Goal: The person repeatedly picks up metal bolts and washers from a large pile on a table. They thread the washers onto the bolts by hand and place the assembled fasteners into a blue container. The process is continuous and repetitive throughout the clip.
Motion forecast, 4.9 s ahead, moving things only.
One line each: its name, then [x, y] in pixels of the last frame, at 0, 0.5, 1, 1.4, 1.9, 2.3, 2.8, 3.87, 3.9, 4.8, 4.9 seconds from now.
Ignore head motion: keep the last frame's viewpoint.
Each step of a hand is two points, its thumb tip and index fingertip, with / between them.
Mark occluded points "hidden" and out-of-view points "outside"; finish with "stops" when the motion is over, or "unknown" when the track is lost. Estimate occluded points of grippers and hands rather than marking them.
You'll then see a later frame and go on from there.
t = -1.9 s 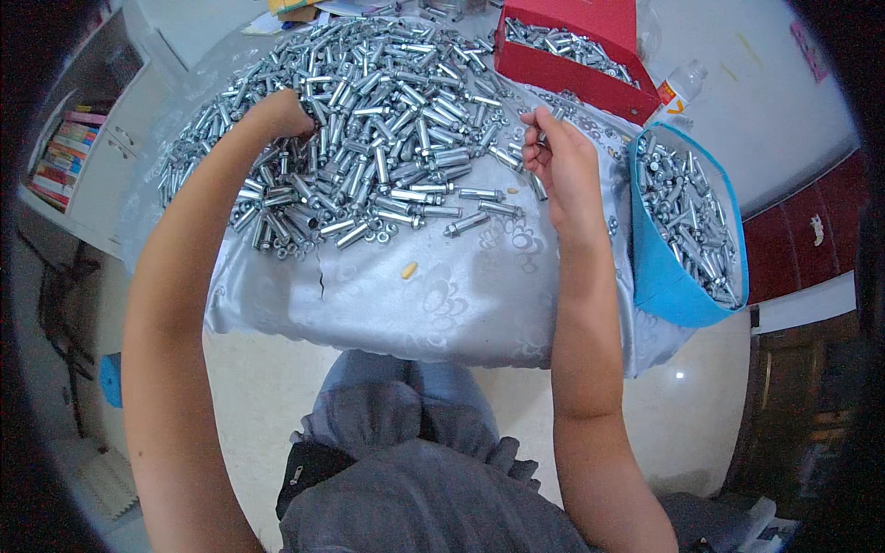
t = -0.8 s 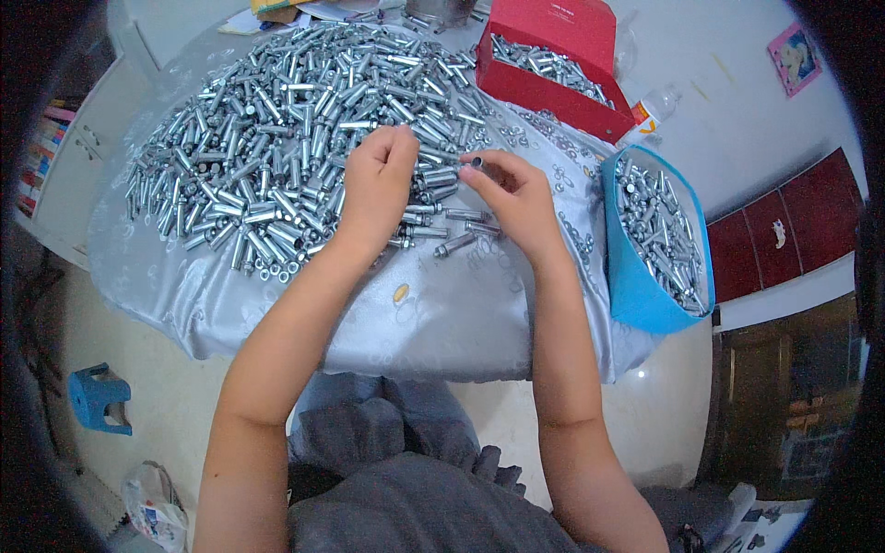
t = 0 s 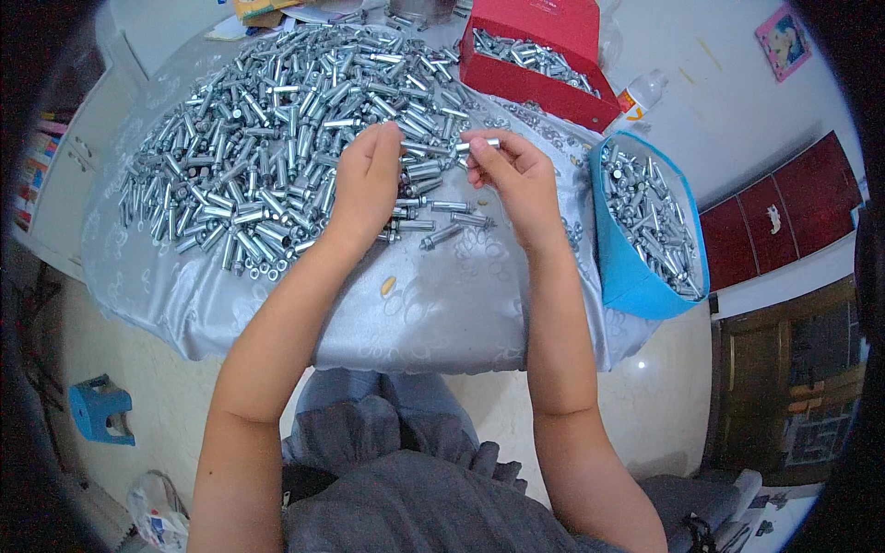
silver anchor sleeve: [478, 145] [466, 160] [451, 148] [444, 158] [425, 159] hidden hidden hidden hidden hidden hidden
left hand: [392, 127]/[407, 151] [433, 151]/[444, 173] [422, 135]/[427, 174] [436, 132]/[450, 170] [423, 128]/[440, 166] [431, 135]/[442, 168] unknown
right hand: [474, 145]/[465, 141] [449, 162]/[444, 152] [468, 150]/[459, 139] [459, 168]/[455, 150] [549, 168]/[551, 157] [547, 165]/[548, 158] [545, 164]/[547, 163] [495, 153]/[490, 135] [496, 153]/[489, 134] [481, 145]/[478, 140] [477, 151]/[473, 145]

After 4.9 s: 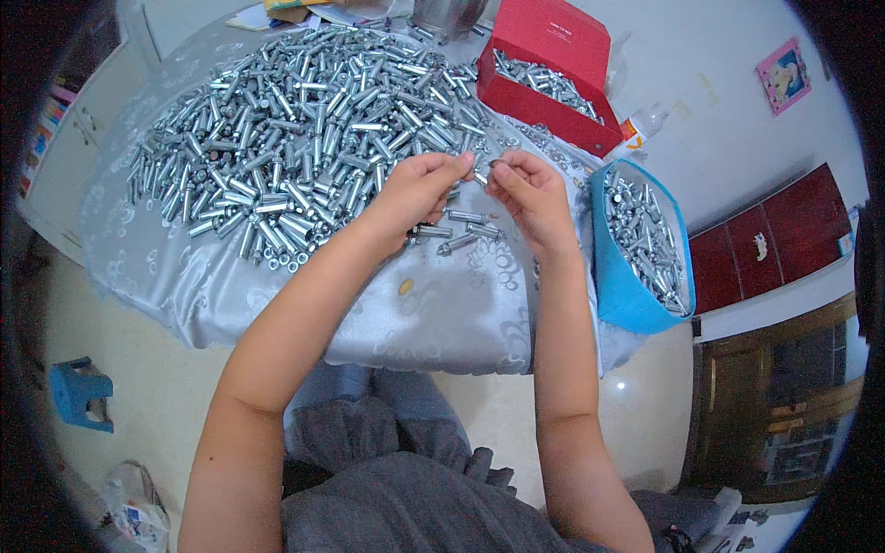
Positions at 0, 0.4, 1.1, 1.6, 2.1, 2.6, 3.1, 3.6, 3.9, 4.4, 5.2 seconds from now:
silver threaded bolt: [471, 177] [468, 182] hidden hidden [455, 187] [479, 174] [461, 189] [459, 174] [458, 179] hidden hidden
small metal washer: [494, 163] [475, 184] [479, 183] hidden hidden hidden hidden hidden hidden hidden hidden
left hand: [470, 159]/[467, 183] [470, 171]/[470, 186] [472, 176]/[463, 197] [465, 175]/[467, 187] [459, 166]/[454, 185] [468, 164]/[467, 190] [468, 175]/[461, 196] [457, 167]/[456, 188] [456, 162]/[460, 189] [455, 160]/[438, 193] [458, 165]/[445, 203]
right hand: [499, 168]/[495, 162] [482, 190]/[476, 186] [483, 191]/[480, 184] [477, 187]/[475, 183] [469, 181]/[470, 176] [504, 171]/[502, 163] [549, 196]/[553, 194] [471, 177]/[465, 164] [468, 182]/[464, 167] [460, 193]/[462, 198] [475, 194]/[475, 185]

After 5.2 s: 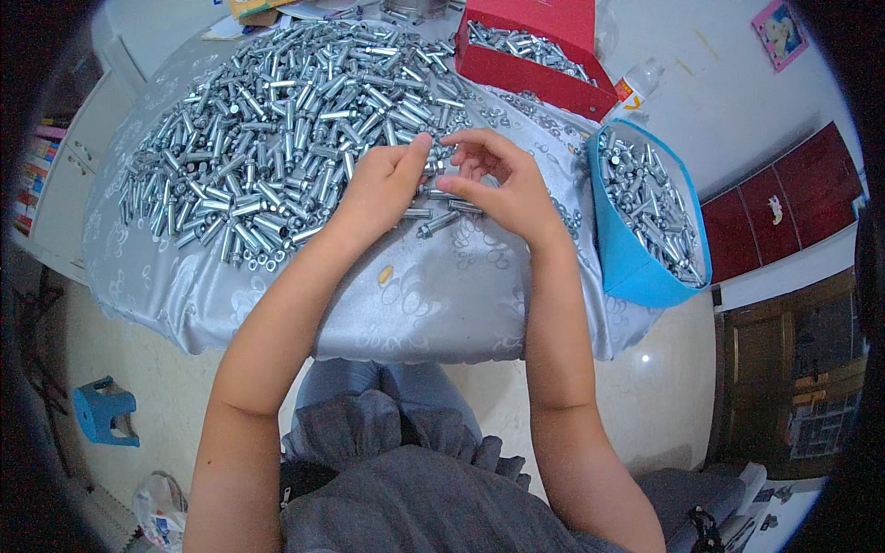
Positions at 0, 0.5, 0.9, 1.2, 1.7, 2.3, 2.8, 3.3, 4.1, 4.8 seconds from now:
silver anchor sleeve: hidden hidden hidden hidden hidden [444, 158] [427, 184] [435, 193] hidden hidden
silver threaded bolt: hidden hidden hidden hidden hidden [453, 156] [435, 182] [443, 191] hidden hidden
silver anchor sleeve: hidden hidden hidden hidden hidden hidden hidden hidden [495, 170] [511, 141]
left hand: [428, 140]/[422, 182] [433, 147]/[425, 191] [428, 139]/[423, 183] [437, 139]/[425, 191] [435, 134]/[436, 185] [455, 167]/[448, 159] [443, 162]/[434, 196] [466, 186]/[457, 197] [387, 118]/[392, 108] [243, 135]/[261, 134]
right hand: [447, 168]/[448, 159] [444, 174]/[448, 187] [441, 166]/[445, 187] [438, 166]/[453, 183] [441, 154]/[442, 186] [471, 125]/[470, 173] [449, 164]/[448, 176] [487, 137]/[488, 184] [498, 176]/[516, 182] [514, 133]/[510, 151]

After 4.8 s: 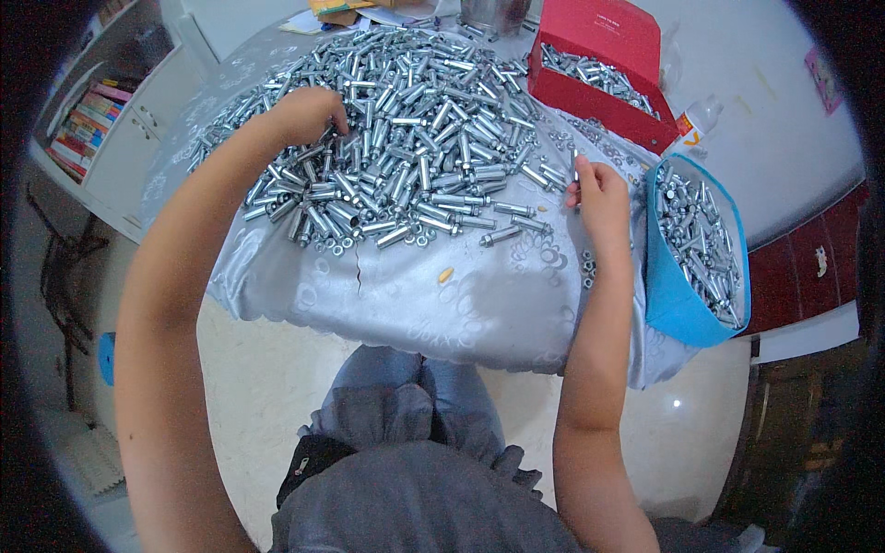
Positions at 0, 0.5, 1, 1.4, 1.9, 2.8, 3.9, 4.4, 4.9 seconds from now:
silver anchor sleeve: [575, 166] [568, 165] [543, 164] [549, 163] [532, 168] [471, 165] hidden hidden hidden
silver threaded bolt: hidden [351, 122] [501, 146] [513, 154] [513, 164] [500, 166] [509, 185] [512, 191] [504, 184]
left hand: [321, 126]/[339, 128] [341, 125]/[350, 120] [502, 150]/[501, 149] [496, 142]/[498, 142] [504, 161]/[507, 184] [503, 162]/[500, 178] [504, 174]/[507, 182] [511, 181]/[511, 193] [514, 185]/[514, 198]
right hand: [579, 159]/[573, 176] [568, 157]/[562, 176] [549, 160]/[541, 161] [542, 164]/[539, 156] [524, 175]/[524, 159] [593, 170]/[592, 171] [596, 280]/[597, 271] [596, 279]/[592, 269] [590, 271]/[595, 267]

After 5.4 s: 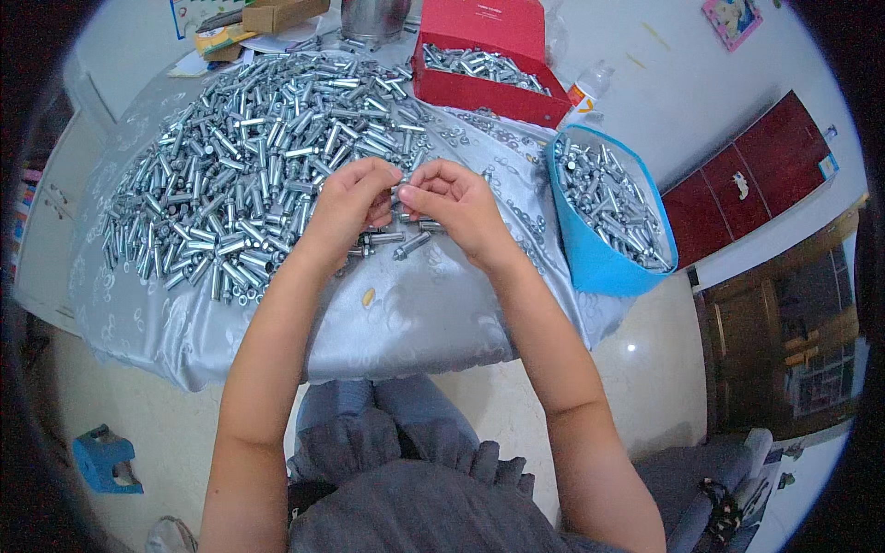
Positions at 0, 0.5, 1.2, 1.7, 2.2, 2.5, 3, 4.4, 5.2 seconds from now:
silver threaded bolt: [397, 189] [396, 192] [398, 169] [396, 174] [407, 181] [407, 186] [399, 190] [407, 177] [397, 176]
small metal spring washer: hidden hidden hidden hidden [444, 178] [414, 186] [402, 188] hidden hidden
right hand: [407, 195]/[409, 188] [406, 192]/[410, 182] [505, 197]/[513, 199] [520, 197]/[513, 194] [450, 184]/[452, 171] [420, 191]/[420, 178] [408, 198]/[411, 184] [448, 170]/[442, 163] [411, 174]/[406, 157]

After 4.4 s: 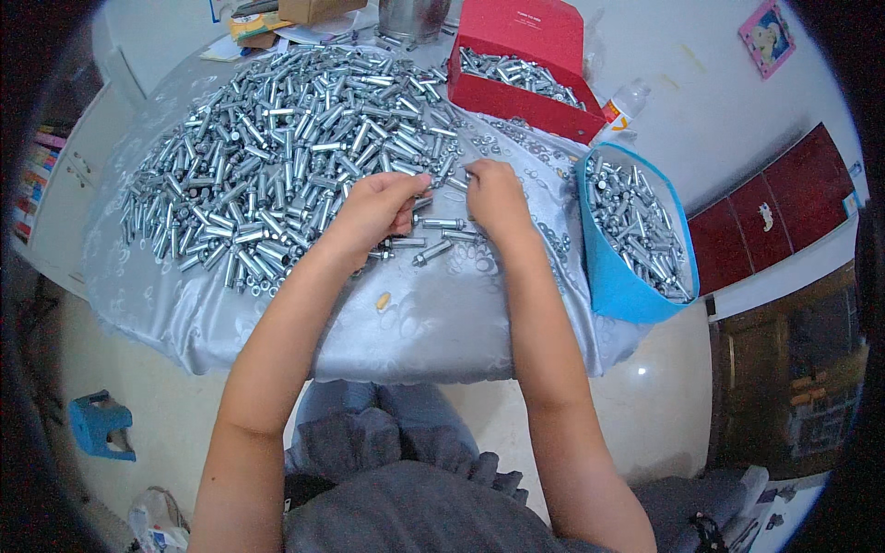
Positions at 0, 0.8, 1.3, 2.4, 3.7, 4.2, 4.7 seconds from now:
silver threaded bolt: [433, 181] [422, 179] [421, 193] [415, 186] hidden hidden hidden
left hand: [426, 178]/[427, 199] [421, 174]/[412, 198] [420, 175]/[416, 198] [406, 156]/[413, 184] [412, 163]/[411, 191] [417, 165]/[421, 192] [413, 167]/[415, 185]
right hand: [475, 177]/[470, 169] [436, 179]/[433, 161] [434, 189]/[431, 172] [429, 202]/[422, 178] [433, 216]/[439, 183] [425, 215]/[430, 192] [425, 198]/[434, 200]

